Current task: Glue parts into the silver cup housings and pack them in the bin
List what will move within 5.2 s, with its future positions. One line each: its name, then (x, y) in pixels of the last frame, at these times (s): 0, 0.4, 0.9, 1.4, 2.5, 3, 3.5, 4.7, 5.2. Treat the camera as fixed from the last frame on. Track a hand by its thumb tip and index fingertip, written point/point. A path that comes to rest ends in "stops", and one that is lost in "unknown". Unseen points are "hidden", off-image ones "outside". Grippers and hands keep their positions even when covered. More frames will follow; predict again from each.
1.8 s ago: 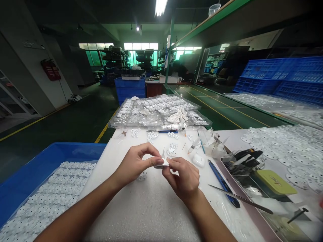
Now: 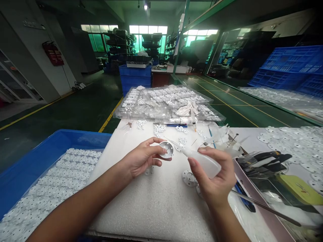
round white and silver cup housing: (166, 150) (167, 153) (168, 157) (168, 157) (158, 143) (156, 139) (157, 141) (159, 144) (165, 151)
translucent glue squeeze bottle: (203, 163) (211, 167) (206, 168) (206, 169) (201, 149) (169, 158) stops
thin metal applicator rod: (234, 140) (234, 140) (234, 140) (234, 140) (234, 140) (234, 140) (231, 140) (195, 138) (186, 151)
left hand: (168, 151)/(165, 142) (169, 154)/(166, 146) (170, 157)/(168, 150) (171, 158)/(168, 151) (161, 143)/(157, 136) (158, 140)/(154, 133) (160, 142)/(155, 135) (162, 145)/(158, 137) (167, 151)/(165, 142)
right hand: (190, 158)/(200, 151) (205, 159)/(214, 158) (201, 161)/(211, 161) (201, 161)/(211, 161) (199, 147)/(210, 146) (168, 157)/(175, 153) (228, 139)/(238, 134) (210, 149)/(209, 144) (194, 157)/(192, 152)

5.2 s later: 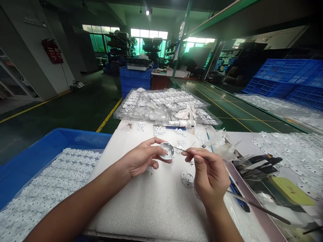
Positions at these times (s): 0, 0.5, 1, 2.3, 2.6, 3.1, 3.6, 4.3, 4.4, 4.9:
round white and silver cup housing: (167, 151) (166, 150) (168, 155) (166, 153) (166, 153) (173, 156) (168, 172) (168, 176) (169, 177) (173, 172)
thin metal applicator rod: (188, 152) (198, 149) (189, 153) (243, 147) (231, 143) stops
left hand: (170, 152)/(167, 143) (169, 152)/(165, 144) (170, 155)/(168, 146) (168, 151)/(166, 144) (169, 153)/(166, 145) (173, 159)/(173, 149) (179, 135)/(178, 133) (182, 131)/(178, 131) (183, 131)/(179, 132) (183, 139)/(181, 138)
right hand: (195, 158)/(194, 152) (219, 155)/(216, 153) (199, 157)/(197, 154) (256, 146)/(252, 144) (241, 140)/(250, 138) (176, 164)/(174, 152) (175, 171)/(170, 166) (177, 175)/(171, 169) (177, 175)/(172, 170) (180, 173)/(179, 166)

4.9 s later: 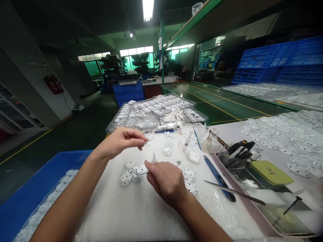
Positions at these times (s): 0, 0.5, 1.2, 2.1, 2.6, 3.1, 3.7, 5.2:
round white and silver cup housing: (142, 171) (143, 168) (144, 164) (136, 153) (143, 160) (143, 162) (143, 163) (144, 167)
translucent glue squeeze bottle: (154, 160) (154, 160) (154, 160) (163, 153) (171, 167) (167, 167) (167, 167) hidden
small white plastic part: (146, 141) (144, 163) hidden hidden hidden hidden hidden hidden
left hand: (146, 141)/(148, 140) (144, 165)/(145, 165) (142, 170)/(146, 163) (138, 153)/(134, 148) (145, 160)/(141, 157) (145, 162)/(142, 157) (145, 163)/(142, 157) (146, 168)/(143, 161)
right hand: (151, 171)/(145, 164) (149, 168)/(146, 162) (153, 166)/(147, 159) (157, 160)/(158, 151) (169, 164)/(177, 162) (167, 165)/(173, 165) (168, 165)/(174, 165) (201, 138)/(211, 134)

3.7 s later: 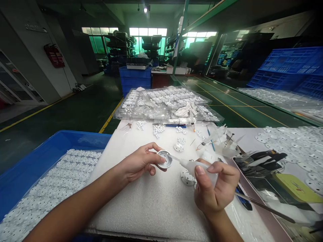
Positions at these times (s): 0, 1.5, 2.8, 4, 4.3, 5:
round white and silver cup housing: (164, 159) (167, 166) (163, 160) (163, 159) (163, 160) (168, 163)
translucent glue squeeze bottle: (200, 171) hidden hidden (170, 158) stops
thin metal applicator rod: (230, 140) (230, 140) (189, 158) (251, 138) (240, 140) (236, 142)
left hand: (167, 160)/(162, 153) (172, 168)/(164, 158) (167, 161)/(161, 154) (166, 159)/(160, 152) (167, 160)/(161, 153) (163, 168)/(171, 162)
right hand: (199, 168)/(209, 170) (228, 141)/(242, 139) (202, 161)/(204, 160) (265, 136)/(266, 134) (248, 137)/(250, 136) (176, 163)/(168, 156)

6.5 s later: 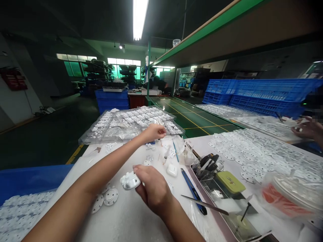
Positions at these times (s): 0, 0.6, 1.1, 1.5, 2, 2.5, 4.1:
round white and silver cup housing: (131, 181) (131, 179) (123, 180) (112, 166) (113, 172) (120, 182) (116, 178)
translucent glue squeeze bottle: (132, 177) (132, 177) (132, 177) (132, 177) (144, 156) (150, 173) hidden
small white plastic part: (165, 132) (130, 176) (124, 175) hidden hidden hidden hidden
left hand: (166, 136)/(166, 135) (129, 180)/(129, 179) (120, 189)/(124, 180) (109, 171)/(107, 169) (115, 169)/(108, 169) (121, 178)/(114, 178) (117, 176)/(110, 176)
right hand: (138, 183)/(132, 172) (136, 179)/(131, 172) (131, 180)/(124, 174) (128, 176)/(136, 160) (142, 161)/(144, 153) (149, 170)/(155, 166) unknown

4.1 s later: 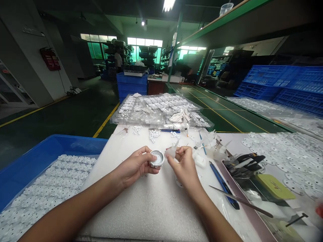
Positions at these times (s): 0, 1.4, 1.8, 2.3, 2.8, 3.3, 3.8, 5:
round white and silver cup housing: (156, 159) (159, 165) (162, 172) (161, 171) (162, 173) (161, 172) (162, 174) (161, 171)
thin metal applicator rod: (218, 145) (192, 149) (180, 164) (179, 164) (184, 159) (190, 158) (234, 146) (232, 146)
left hand: (158, 157)/(150, 156) (160, 162)/(151, 162) (163, 170)/(156, 167) (163, 168)/(155, 165) (164, 171)/(156, 168) (164, 170)/(156, 166) (163, 172)/(156, 169) (159, 175)/(156, 175)

